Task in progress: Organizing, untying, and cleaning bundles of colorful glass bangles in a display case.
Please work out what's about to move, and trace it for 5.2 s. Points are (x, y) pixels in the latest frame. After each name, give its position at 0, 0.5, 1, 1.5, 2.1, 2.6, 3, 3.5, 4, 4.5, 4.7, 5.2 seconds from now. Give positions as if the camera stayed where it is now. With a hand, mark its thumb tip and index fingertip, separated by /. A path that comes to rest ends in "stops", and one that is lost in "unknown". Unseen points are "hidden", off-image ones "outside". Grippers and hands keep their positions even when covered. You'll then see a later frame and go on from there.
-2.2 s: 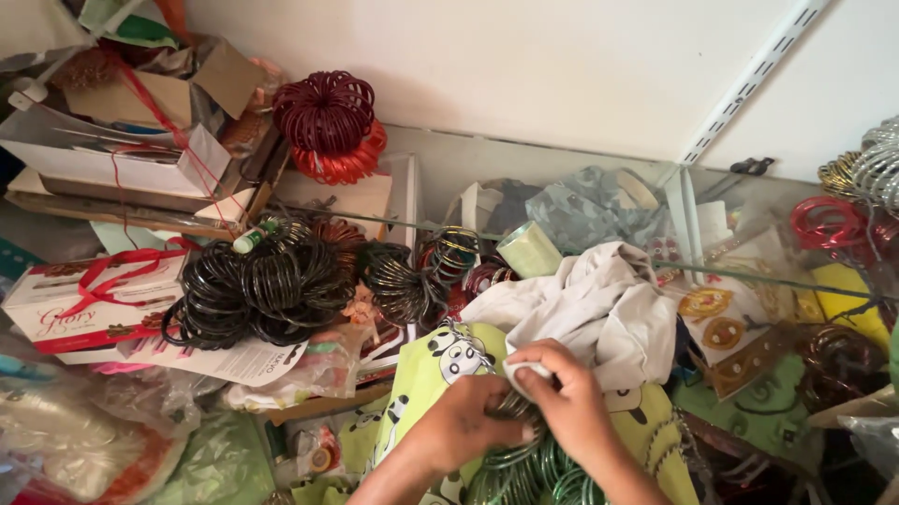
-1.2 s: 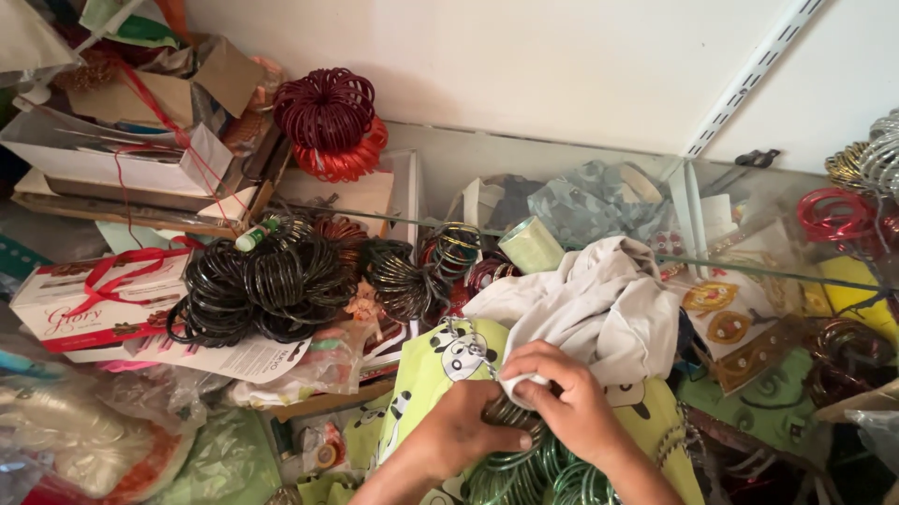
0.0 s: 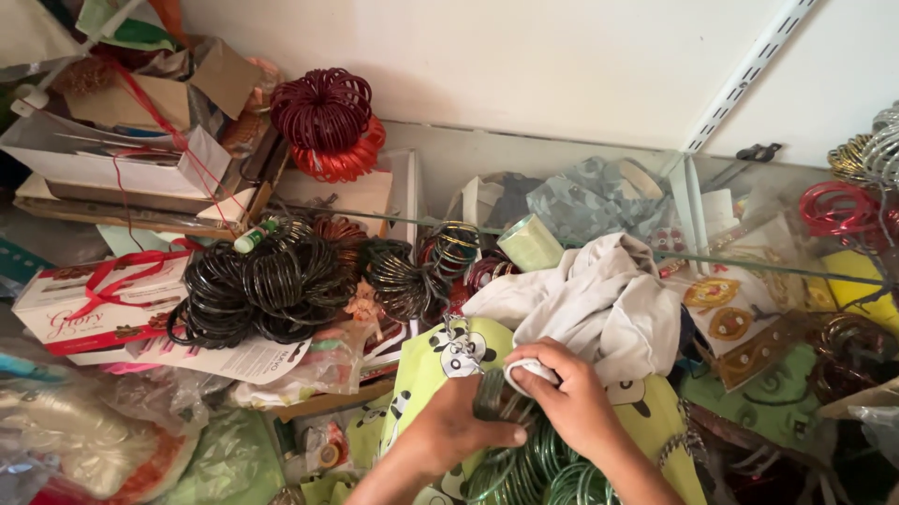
strung bundle of green glass bangles: (525, 452) (523, 445) (526, 448) (531, 449) (535, 459) (536, 461) (534, 449) (532, 441) (534, 445) (537, 445) (537, 445) (544, 447)
left hand: (515, 440)/(511, 416) (509, 416)/(504, 397) (506, 441)/(511, 418) (510, 453)/(519, 428) (516, 447)/(520, 431) (516, 450)/(522, 429) (503, 435)/(514, 405) (497, 405)/(473, 371) (487, 388)/(454, 329) (422, 339)/(424, 324) (460, 437)/(469, 424) (468, 487)/(469, 476)
right hand: (519, 372)/(515, 361) (527, 400)/(527, 381) (532, 403)/(539, 385) (535, 397)/(522, 373) (523, 406)/(496, 388) (502, 399)/(490, 390) (527, 365)/(522, 372) (539, 351)/(533, 348) (537, 348)/(527, 354) (543, 352)/(537, 342) (576, 334)/(565, 331) (595, 351)/(587, 348)

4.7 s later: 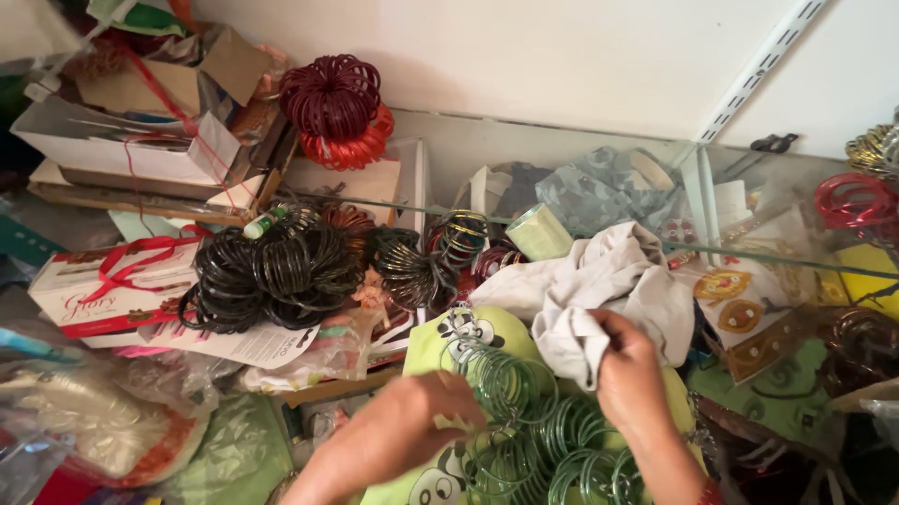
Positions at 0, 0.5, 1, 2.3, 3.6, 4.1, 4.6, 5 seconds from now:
off-white cleaning cloth: (604, 295) (602, 300) (607, 313) (600, 316) (604, 307) stops
strung bundle of green glass bangles: (545, 435) (549, 436) (520, 435) (519, 434) (538, 431) (537, 433) (535, 421) (538, 422)
left hand: (465, 425)/(474, 412) (473, 473)/(474, 463) (498, 452)/(499, 441) (481, 447)/(481, 438) (468, 393)/(464, 396) (478, 468)/(459, 460) (417, 316)/(445, 295) (449, 338)/(474, 315)
right hand: (583, 324)/(571, 321) (601, 342)/(594, 338) (527, 440)/(514, 423) (531, 418)/(519, 393) (567, 377)/(566, 352) (583, 365)/(576, 344) (602, 353)/(592, 337) (598, 356)/(589, 341)

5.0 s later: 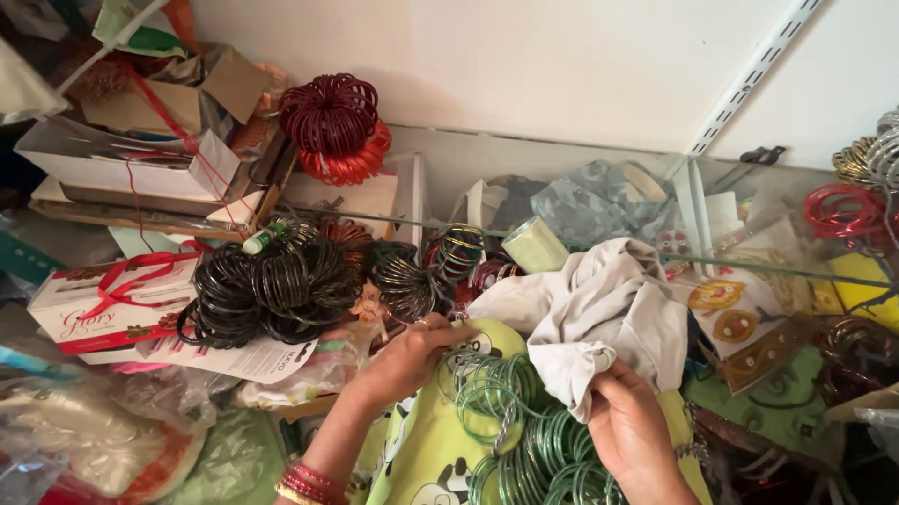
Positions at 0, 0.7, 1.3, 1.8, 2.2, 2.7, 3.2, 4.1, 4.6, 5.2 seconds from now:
strung bundle of green glass bangles: (537, 435) (534, 426) (537, 434) (531, 423) (529, 416) (530, 420) (539, 433) (535, 452) (524, 448) (520, 454)
left hand: (446, 351)/(471, 327) (429, 281)/(427, 282) (500, 242)/(504, 239) (481, 284)/(483, 280) (519, 272)/(527, 265) (512, 278)/(512, 264) (481, 426)/(470, 422) (513, 479)/(522, 462) (502, 462)/(499, 450) (486, 461)/(488, 445)
right hand: (595, 368)/(586, 353) (594, 371)/(584, 356) (581, 386)/(579, 361) (574, 387)/(575, 363) (579, 383)/(581, 361) (584, 380)/(588, 355) (625, 374)/(627, 351) (542, 417)/(521, 401) (517, 419)/(509, 406) (528, 403)/(524, 390)

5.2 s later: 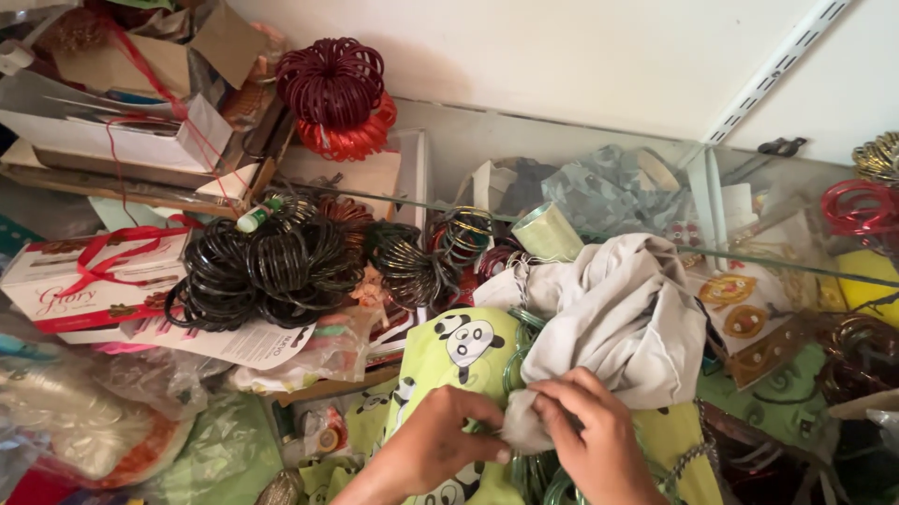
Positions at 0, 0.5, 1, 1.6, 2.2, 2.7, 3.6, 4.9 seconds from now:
off-white cleaning cloth: (618, 320) (623, 321) (619, 323) (612, 323) (617, 325) (616, 328) (652, 321) (624, 328)
strung bundle of green glass bangles: (537, 452) (533, 441) (526, 442) (523, 446) (524, 454) (524, 452) (556, 437) (533, 445)
left hand: (502, 458)/(503, 440) (489, 413)/(490, 406) (485, 397)/(489, 400) (487, 392)/(487, 397) (486, 386)/(483, 394) (486, 382)/(483, 391) (491, 482)/(483, 467) (519, 458)/(517, 449)
right hand: (545, 399)/(541, 385) (571, 397)/(564, 377) (532, 407)/(546, 399) (510, 413)/(510, 406) (504, 425)/(505, 402) (496, 423)/(502, 415) (795, 362)/(817, 342) (559, 414)/(542, 403)

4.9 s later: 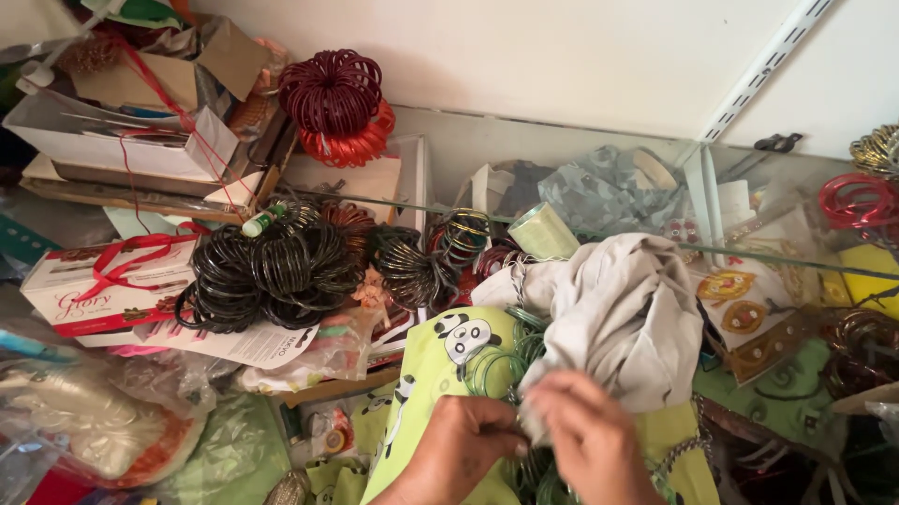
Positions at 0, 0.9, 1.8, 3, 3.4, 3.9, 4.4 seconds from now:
left hand: (517, 450)/(516, 442) (520, 429)/(522, 428) (520, 435)/(514, 426) (505, 448)/(501, 433) (505, 439)/(503, 427) (513, 416)/(506, 395) (475, 374)/(473, 367)
right hand: (554, 406)/(537, 395) (541, 406)/(534, 387) (534, 406)/(529, 380) (544, 399)/(548, 376) (544, 399)/(547, 374) (537, 405)/(540, 381) (554, 385)/(559, 365)

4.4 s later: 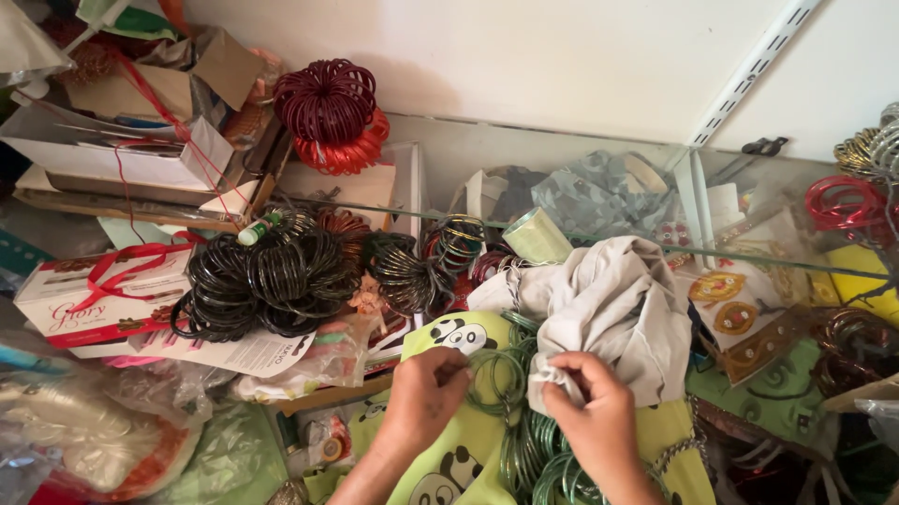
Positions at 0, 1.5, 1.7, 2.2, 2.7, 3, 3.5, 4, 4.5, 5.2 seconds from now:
strung bundle of green glass bangles: (531, 432) (542, 430) (542, 430) (530, 435) (514, 435) (513, 435) (522, 441) stops
left hand: (468, 375)/(466, 368) (488, 424)/(482, 419) (492, 435)/(492, 425) (504, 448)/(510, 429) (494, 432)/(499, 419) (493, 427)/(494, 422) (491, 443)/(497, 430) (495, 431)/(499, 436) (501, 431)/(502, 433) (506, 422)/(507, 413)
right hand: (547, 384)/(551, 365) (589, 370)/(609, 352) (584, 372)/(596, 351) (534, 408)/(529, 390) (514, 430)/(514, 419) (524, 428)/(520, 414) (528, 419)/(532, 403) (531, 424)/(533, 407) (533, 412)/(539, 391) (535, 409)/(544, 390)

